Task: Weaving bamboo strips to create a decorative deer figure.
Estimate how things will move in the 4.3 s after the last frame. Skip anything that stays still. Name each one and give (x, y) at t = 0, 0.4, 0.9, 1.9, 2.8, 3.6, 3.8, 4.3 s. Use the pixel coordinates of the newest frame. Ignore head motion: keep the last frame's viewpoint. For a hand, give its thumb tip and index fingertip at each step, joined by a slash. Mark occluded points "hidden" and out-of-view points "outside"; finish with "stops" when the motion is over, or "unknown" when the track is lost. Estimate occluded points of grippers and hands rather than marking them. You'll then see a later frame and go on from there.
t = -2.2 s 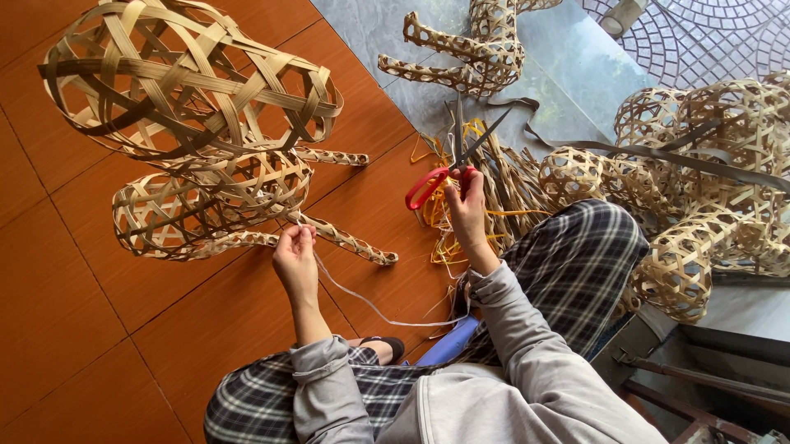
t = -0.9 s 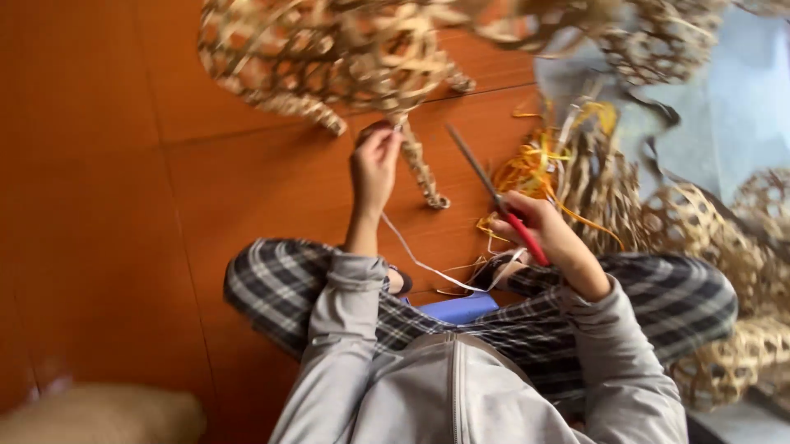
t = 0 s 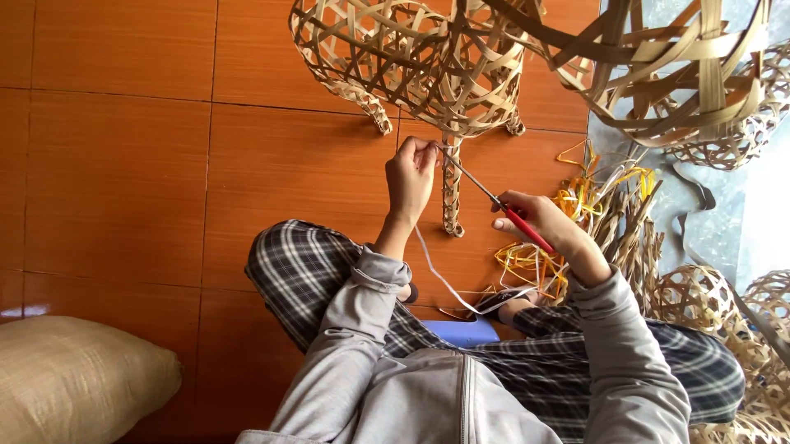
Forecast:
woven bamboo deer figure: (438, 62) (438, 62) (438, 62) (438, 62) (455, 82) (444, 79) stops
red-handled scissors: (500, 205) (480, 182) (496, 224) (532, 223) stops
white tying ribbon: (432, 268) (435, 278) (436, 259) (524, 242) (464, 265) (456, 276) (463, 273) (469, 249)
left hand: (436, 146)/(435, 149) (445, 155)/(448, 156) (434, 144)/(432, 152) (459, 132)/(450, 119) (460, 119)/(447, 111) (473, 110)/(457, 99) (473, 113)/(468, 105) (472, 117)/(462, 105)
right hand: (493, 224)/(498, 213) (469, 201)/(474, 193) (478, 227)/(495, 207) (515, 189)/(508, 185) (464, 184)/(464, 177) (461, 184)/(459, 173) (468, 183)/(470, 167) (469, 135)/(465, 117)

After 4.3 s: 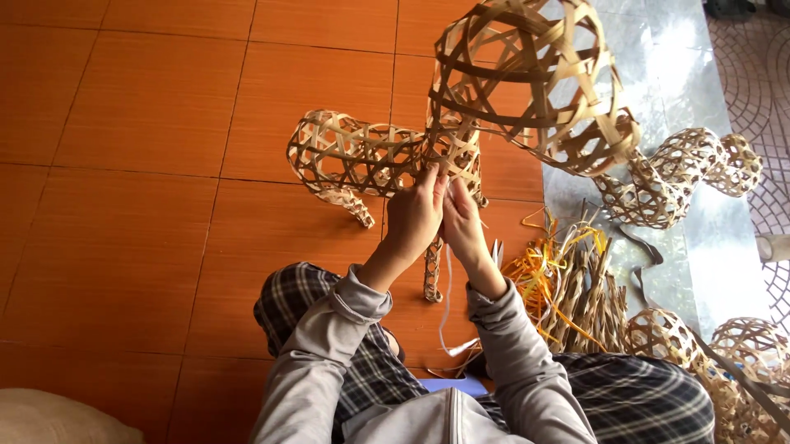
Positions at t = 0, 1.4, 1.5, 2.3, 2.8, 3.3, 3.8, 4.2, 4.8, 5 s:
woven bamboo deer figure: (420, 148) (427, 151) (427, 151) (430, 153) (435, 155) (429, 154) (441, 151) (444, 152) stops
white tying ribbon: (448, 290) (459, 286) (461, 297) (462, 293) (466, 326) (459, 277) (455, 289) (462, 295) (433, 190) (432, 198)
left hand: (444, 175)/(436, 167) (459, 185)/(441, 161) (458, 187)/(439, 161) (447, 179)/(445, 166) (451, 179)/(447, 169) (439, 174)/(440, 162) (432, 174)/(431, 164) (437, 178)/(433, 179) (425, 198)/(421, 202) (431, 209)/(424, 214)
right hand: (443, 191)/(438, 177) (464, 204)/(463, 190) (464, 206)/(462, 190) (475, 192)/(480, 197) (466, 186)/(469, 192) (456, 187)/(444, 187) (455, 185)/(442, 184) (447, 201)/(440, 186) (464, 200)/(467, 194) (466, 195)/(474, 196)

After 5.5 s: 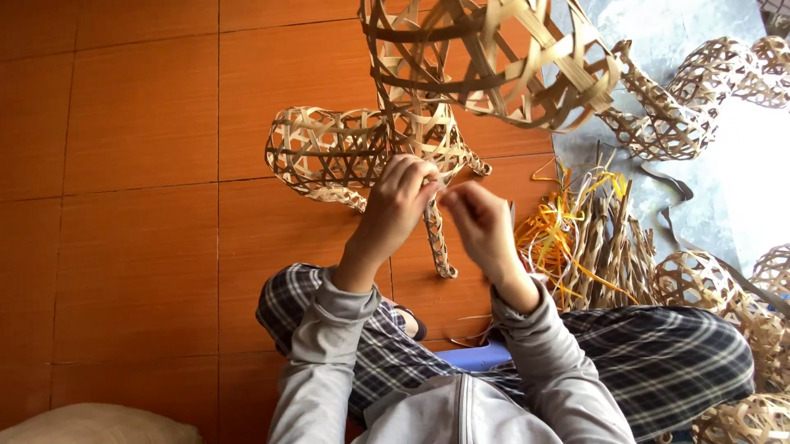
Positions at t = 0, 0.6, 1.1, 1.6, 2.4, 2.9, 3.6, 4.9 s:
woven bamboo deer figure: (393, 138) (400, 141) (402, 144) (404, 144) (411, 143) (413, 141) (412, 142) (414, 135)
white tying ribbon: (434, 179) (447, 253) (446, 250) (425, 249) (458, 264) (453, 241) (499, 217) (527, 217)
left hand: (438, 185)/(433, 177) (431, 199)/(421, 193) (426, 187)/(429, 180) (437, 195)/(432, 195) (438, 181)/(437, 175) (444, 191)/(442, 182) (445, 184)/(445, 173) (436, 185)/(432, 173)
right hand: (448, 197)/(445, 200) (439, 201)/(441, 192) (442, 189)/(439, 177) (459, 168)/(463, 172) (452, 188)/(457, 182) (444, 223)/(448, 219) (451, 186)/(451, 178) (452, 178)/(445, 173)

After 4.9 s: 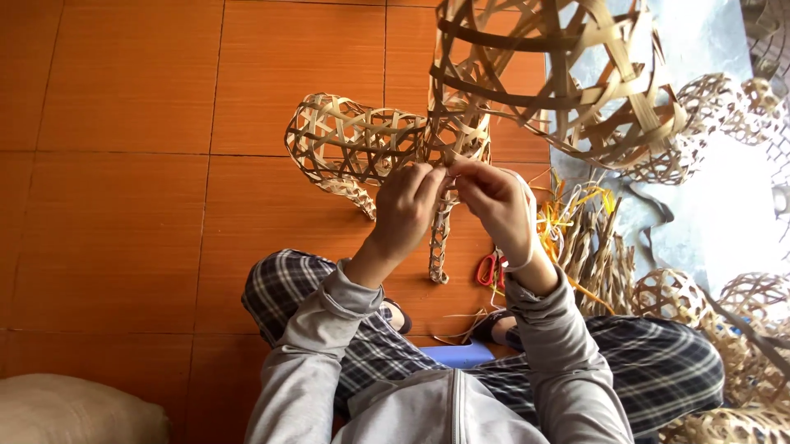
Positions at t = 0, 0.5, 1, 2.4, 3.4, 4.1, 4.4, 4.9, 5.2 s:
red-handled scissors: (497, 253) (497, 253) (497, 253) (498, 254) (539, 253) (514, 236) (538, 208) hidden (575, 192)
white tying ribbon: (531, 222) (517, 205) (470, 256) (434, 255) (425, 267) (416, 267) (418, 266) (426, 260) (429, 266)
left hand: (442, 182)/(441, 169) (441, 188)/(436, 189) (443, 185)/(439, 185) (434, 181)/(427, 178) (439, 185)/(435, 186) (431, 188)/(431, 190) (435, 194)/(436, 193) (434, 194)/(437, 192) (441, 200)/(439, 195)
right hand: (460, 176)/(453, 170) (479, 155)/(479, 150) (429, 228)/(428, 208) (485, 271)/(509, 254) (534, 283)/(526, 258) (528, 267)/(492, 258) (504, 234)/(462, 225) (491, 228)/(449, 220) (468, 241)/(457, 212)

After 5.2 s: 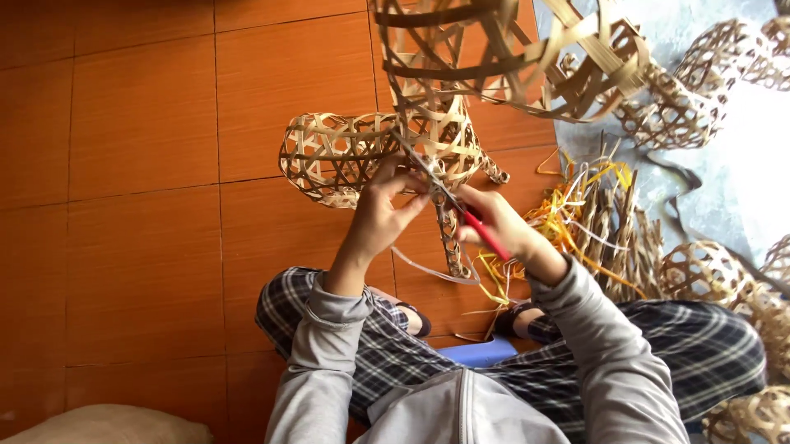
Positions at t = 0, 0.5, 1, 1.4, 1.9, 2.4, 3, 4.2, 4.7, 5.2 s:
woven bamboo deer figure: (407, 146) (396, 140) (436, 130) (433, 121) (456, 126) (441, 135) (455, 138) (448, 118) (451, 122) (460, 138)
left hand: (430, 198)/(427, 193) (393, 185)/(394, 186) (390, 181)/(387, 163) (403, 196)/(396, 180) (418, 188)/(414, 170) (422, 199)/(411, 183) (425, 192)/(391, 144) (417, 181)/(408, 173) (428, 190)/(425, 170) (431, 185)/(417, 149)
right hand: (462, 235)/(452, 207) (512, 253)/(526, 241) (475, 210)/(476, 208) (467, 210)/(471, 192) (487, 203)/(485, 191) (469, 206)/(491, 159) (470, 207)/(472, 192) (537, 89)/(516, 34) unknown

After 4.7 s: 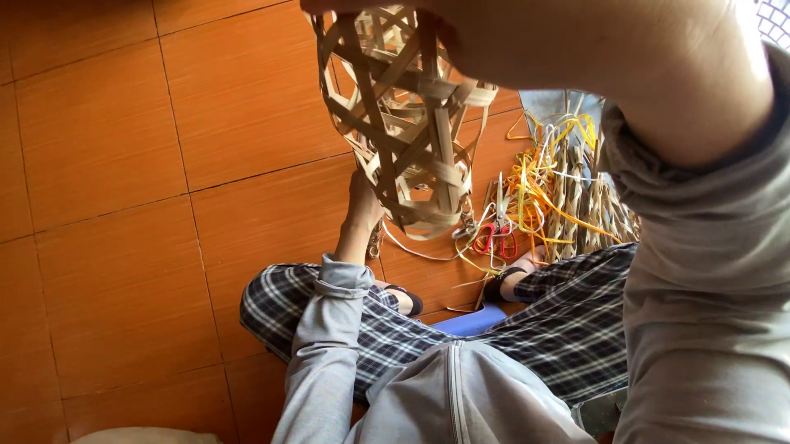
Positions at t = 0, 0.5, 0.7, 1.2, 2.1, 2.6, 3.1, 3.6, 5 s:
woven bamboo deer figure: (407, 105) (418, 118) (432, 119) (379, 98) (312, 94) (316, 104) (334, 130) (333, 140) (365, 165)
red-handled scissors: (499, 217) (499, 217) (499, 217) (499, 217) (476, 213) (476, 216) (439, 198) (407, 195) (415, 194)
left hand: (395, 174)/(390, 156) (396, 169)/(378, 136) (399, 197)/(378, 151) (370, 166)/(387, 159) (285, 153)/(300, 136) (288, 154)/(309, 145) (300, 161)/(308, 148) (299, 168)/(304, 151) (336, 183)/(329, 157)

